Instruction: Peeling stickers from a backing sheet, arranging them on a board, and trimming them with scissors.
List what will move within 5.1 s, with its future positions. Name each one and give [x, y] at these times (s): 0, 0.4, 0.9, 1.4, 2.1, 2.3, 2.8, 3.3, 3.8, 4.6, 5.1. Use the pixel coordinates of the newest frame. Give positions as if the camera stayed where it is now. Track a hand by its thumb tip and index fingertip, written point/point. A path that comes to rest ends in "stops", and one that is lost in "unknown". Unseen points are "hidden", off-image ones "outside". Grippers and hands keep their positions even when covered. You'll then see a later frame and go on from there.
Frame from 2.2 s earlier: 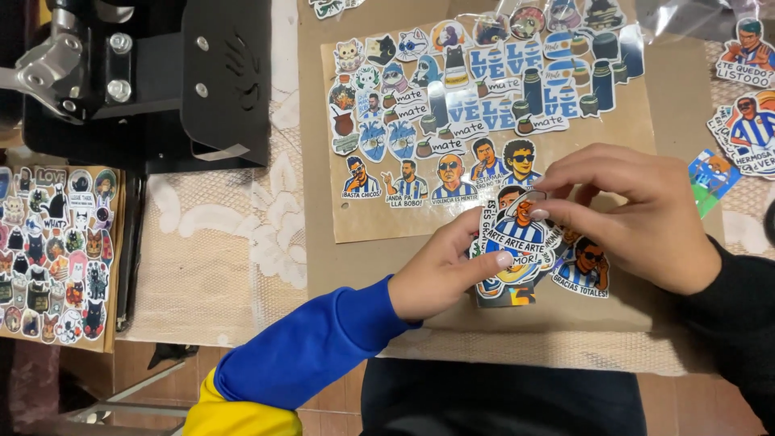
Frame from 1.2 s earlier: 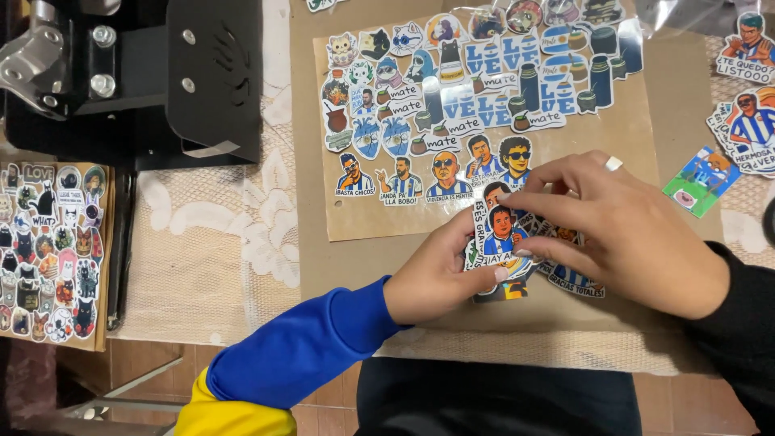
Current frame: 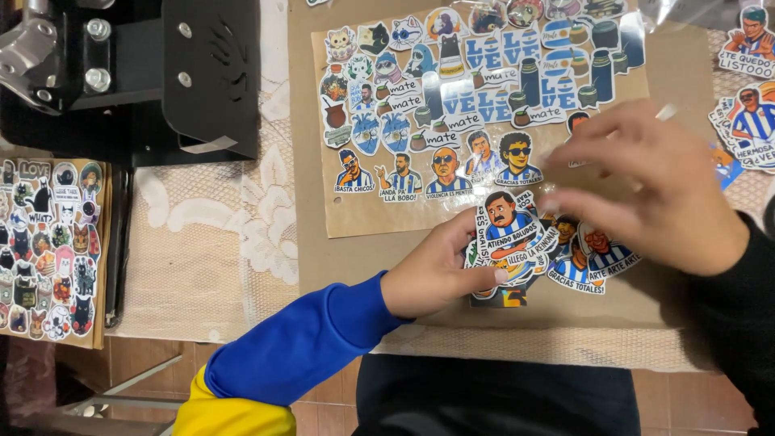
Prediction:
stack of assorted stickers: [506, 249] [503, 252] [509, 259] [505, 258] [510, 256] [508, 252] [504, 237] [511, 251] [503, 238] [497, 230] [493, 235]
'Atiendo boludos' mustached man sticker: [507, 220] [505, 224] [521, 236] [517, 233] [531, 218] [550, 198] [595, 264] [595, 264] [595, 264] [595, 264] hidden
'Usala es gratis' sticker: hidden hidden hidden hidden hidden [505, 216] [501, 206] [538, 187] [600, 238] [600, 238] hidden
'Es lo que hay' sticker: hidden hidden hidden hidden hidden hidden hidden [514, 228] [500, 209] [598, 188] [576, 244]
left hand: [508, 273]/[520, 220] [506, 255]/[519, 223] [506, 265]/[521, 229] [503, 259]/[519, 230] [504, 257]/[515, 225] [504, 258]/[515, 215] [495, 238]/[506, 202] [503, 249]/[515, 217] [501, 252]/[495, 200] [492, 240]/[488, 199] [493, 242]/[494, 197]
right hand: [541, 203]/[550, 165] [516, 253]/[496, 182] [564, 214]/[559, 177] [523, 252]/[503, 207] [542, 207]/[538, 200] [563, 193]/[556, 189] [578, 222]/[565, 202] [550, 190]/[530, 182] [595, 193]/[599, 160] [609, 180]/[596, 173] [543, 239]/[539, 184]

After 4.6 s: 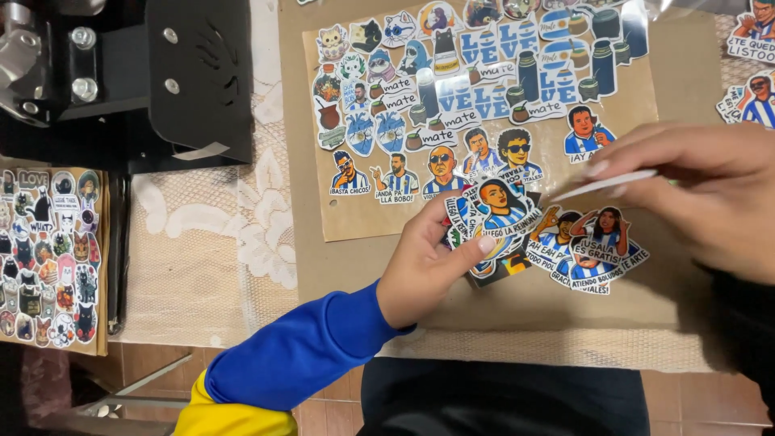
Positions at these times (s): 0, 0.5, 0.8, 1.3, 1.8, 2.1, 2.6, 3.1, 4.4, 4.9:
'Es lo que hay' sticker: [599, 185] [577, 245] stops
'Llegó la reinona' sticker: [504, 211] [509, 214] [513, 221] [514, 231] [518, 240] [600, 249] stops
'Conseguite un trabajo honesto' sticker: hidden hidden hidden hidden [502, 213] [502, 213] [519, 211] [585, 149] [617, 91] [623, 91]
left hand: [490, 241]/[486, 199] [491, 243]/[492, 196] [498, 245]/[501, 201] [485, 224]/[498, 199] [481, 222]/[494, 205] [476, 216]/[490, 195] [496, 247]/[495, 203] stops
right hand: [610, 178]/[597, 170] [542, 240]/[536, 183] [515, 242]/[510, 187] [509, 247]/[521, 213] [535, 219]/[525, 197] [581, 214]/[567, 200] [533, 213]/[532, 187] [591, 161]/[581, 116] [644, 116]/[641, 115] [646, 112]/[649, 113]

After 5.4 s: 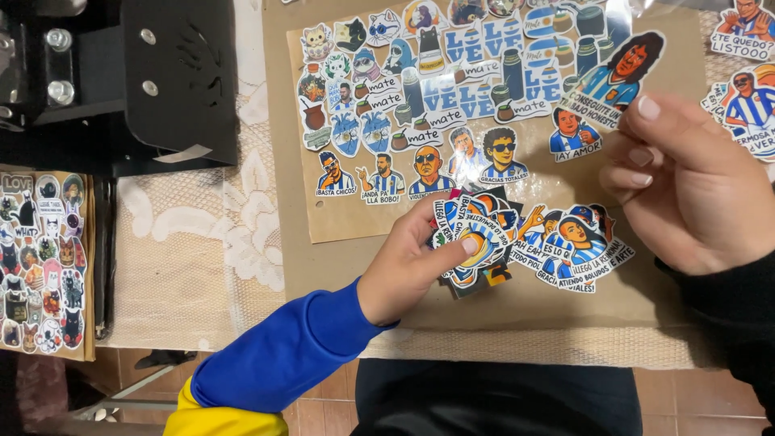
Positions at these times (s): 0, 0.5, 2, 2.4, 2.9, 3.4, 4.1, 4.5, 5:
stack of assorted stickers: [476, 241] [476, 240] [472, 234] [491, 270] [474, 231] [508, 283] [509, 293] [505, 277] [494, 257]
'Conseguite un trabajo honesto' sticker: [614, 81] [599, 99] [572, 227] stops
'Que lo demuestre' blonde sticker: [475, 247] [475, 246] [540, 144] [548, 153] [519, 157] stops
'Basta chicos' sticker: hidden hidden [474, 210] [500, 247] [466, 214] [571, 136] [523, 172] [539, 216] [598, 148]
'Llegó la reinona' sticker: hidden hidden hidden hidden hidden [515, 265] [518, 277] [510, 255] [497, 231]
'Usala es gratis' sticker: hidden hidden [469, 247] [486, 289] [496, 295] [507, 301] [504, 315] [502, 292] [494, 267]
left hand: [476, 241]/[476, 201] [474, 243]/[473, 201] [452, 218]/[464, 191] [484, 252]/[502, 236] [475, 254]/[472, 195] [500, 314]/[519, 259] [496, 323]/[525, 273] [493, 307]/[514, 250] [490, 285]/[502, 233]
right hand: [635, 107]/[666, 143] [616, 119]/[626, 108] [580, 159]/[579, 157] [573, 154]/[578, 155] [510, 231]/[500, 203] [584, 152]/[586, 134] [569, 129]/[574, 121] [562, 188]/[557, 178] [621, 106]/[628, 98]

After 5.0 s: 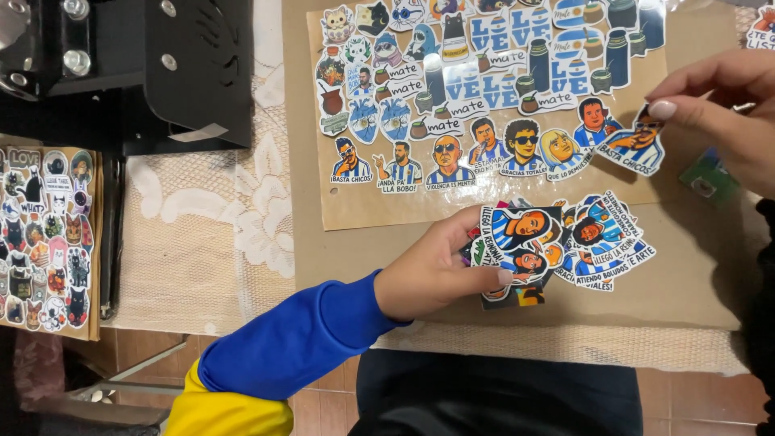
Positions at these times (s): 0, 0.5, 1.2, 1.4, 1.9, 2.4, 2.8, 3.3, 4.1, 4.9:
stack of assorted stickers: [515, 252] [512, 247] [498, 230] [498, 231] [498, 215] [482, 195] stops
'Llegó la reinona' sticker: [519, 225] [513, 219] [500, 211] [504, 212] [591, 214] hidden hidden hidden [585, 251] hidden
'Usala es gratis' sticker: [515, 262] [513, 254] [505, 237] [502, 232] [496, 219] [482, 208] [490, 209] [494, 207] [518, 225] hidden
'Estamos mal' man sticker: hidden hidden hidden hidden [508, 186] [494, 168] [496, 173] [495, 176] [487, 194] [490, 205]
left hand: [511, 279]/[522, 228] [509, 272]/[516, 221] [503, 250]/[508, 206] [504, 250]/[509, 203] [498, 239]/[496, 185] [497, 243]/[489, 182] [465, 200]/[483, 178] [467, 205]/[483, 180] [454, 198]/[473, 173] [491, 235]/[490, 180]
right hand: [648, 104]/[656, 95] [659, 74]/[657, 66] [522, 229]/[515, 183] [521, 222]/[523, 192] [613, 184]/[590, 171] [514, 222]/[508, 186] [507, 215]/[516, 177] [507, 215]/[527, 172] [548, 215]/[536, 204] [495, 244]/[501, 187]

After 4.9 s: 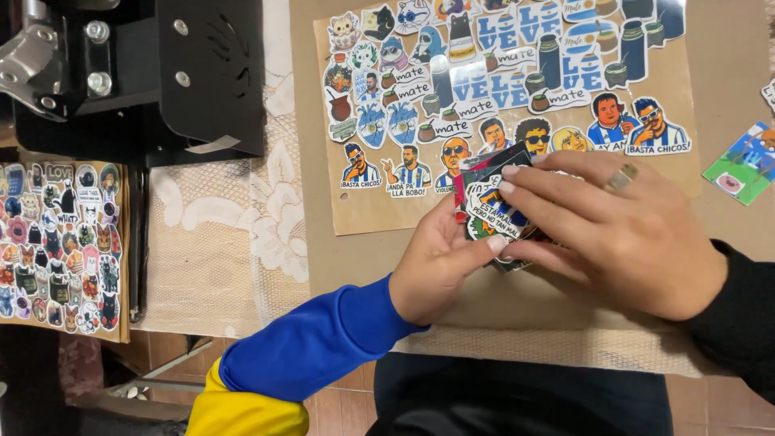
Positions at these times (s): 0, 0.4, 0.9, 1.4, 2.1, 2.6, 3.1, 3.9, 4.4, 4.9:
stack of assorted stickers: [494, 203] [513, 233] [513, 246] [509, 240] [501, 220] [511, 229] [543, 290] [496, 209] [502, 212] [506, 207]
'Estamos mal' man sticker: [500, 208] [524, 215] [522, 220] [635, 219] [626, 212] [617, 206] stops
'Sos inimputable hermano' sticker: hidden hidden hidden [515, 213] [503, 205] [582, 179] [585, 158] hidden hidden [565, 165]
'Bueno, chau' green leaf sticker: hidden hidden hidden [492, 251] [499, 244] [503, 234] [538, 283] [499, 218] [515, 205] [568, 66]
long-haired blonde woman sticker: hidden hidden hidden hidden hidden [532, 243] [549, 316] [519, 257] [503, 225] [511, 223]
left hand: [503, 238]/[501, 182] [513, 265]/[522, 210] [511, 256]/[524, 211] [503, 242]/[509, 204] [500, 232]/[502, 194] [505, 236]/[506, 201] [534, 295]/[554, 265] [510, 249]/[511, 194] [510, 253]/[508, 200] [507, 246]/[499, 195]
right hand: [505, 248]/[511, 190] [558, 270]/[531, 235] [563, 278]/[539, 248] [690, 296]/[664, 252] [528, 210]/[546, 205] [608, 153]/[614, 97] [610, 125]/[613, 113] [517, 231]/[514, 183] [538, 204]/[542, 208] [574, 138]/[618, 66]

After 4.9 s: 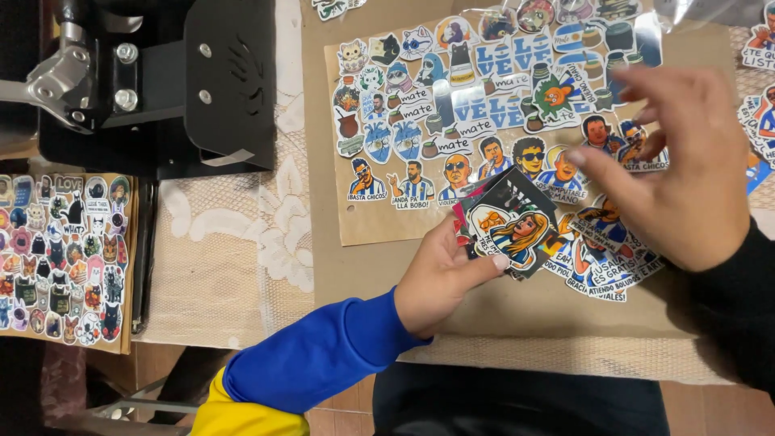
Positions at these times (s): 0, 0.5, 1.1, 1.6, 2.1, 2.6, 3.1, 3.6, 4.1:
stack of assorted stickers: [506, 222] [491, 214] [493, 216] [503, 227] [506, 230] [506, 229] [509, 219] [502, 225] [506, 220]
long-haired blonde woman sticker: [511, 236] [502, 229] [564, 163] [561, 143] stops
'Arte arte arte' sticker: hidden hidden [493, 223] [507, 233] [518, 236] [524, 209] [613, 244] hidden hidden
'Sos inimputable hermano' sticker: hidden hidden hidden hidden hidden [509, 235] [508, 222] [513, 231] [526, 225]
left hand: [508, 258]/[499, 210] [479, 221]/[492, 198] [486, 231]/[488, 203] [507, 254]/[499, 204] stops
right hand: [569, 158]/[606, 95] [516, 236]/[536, 204] [579, 169]/[573, 145] [540, 227]/[546, 174] [519, 273]/[509, 199] [548, 235]/[518, 194] [632, 247]/[592, 241] [534, 261]/[522, 205] [555, 251]/[533, 217]

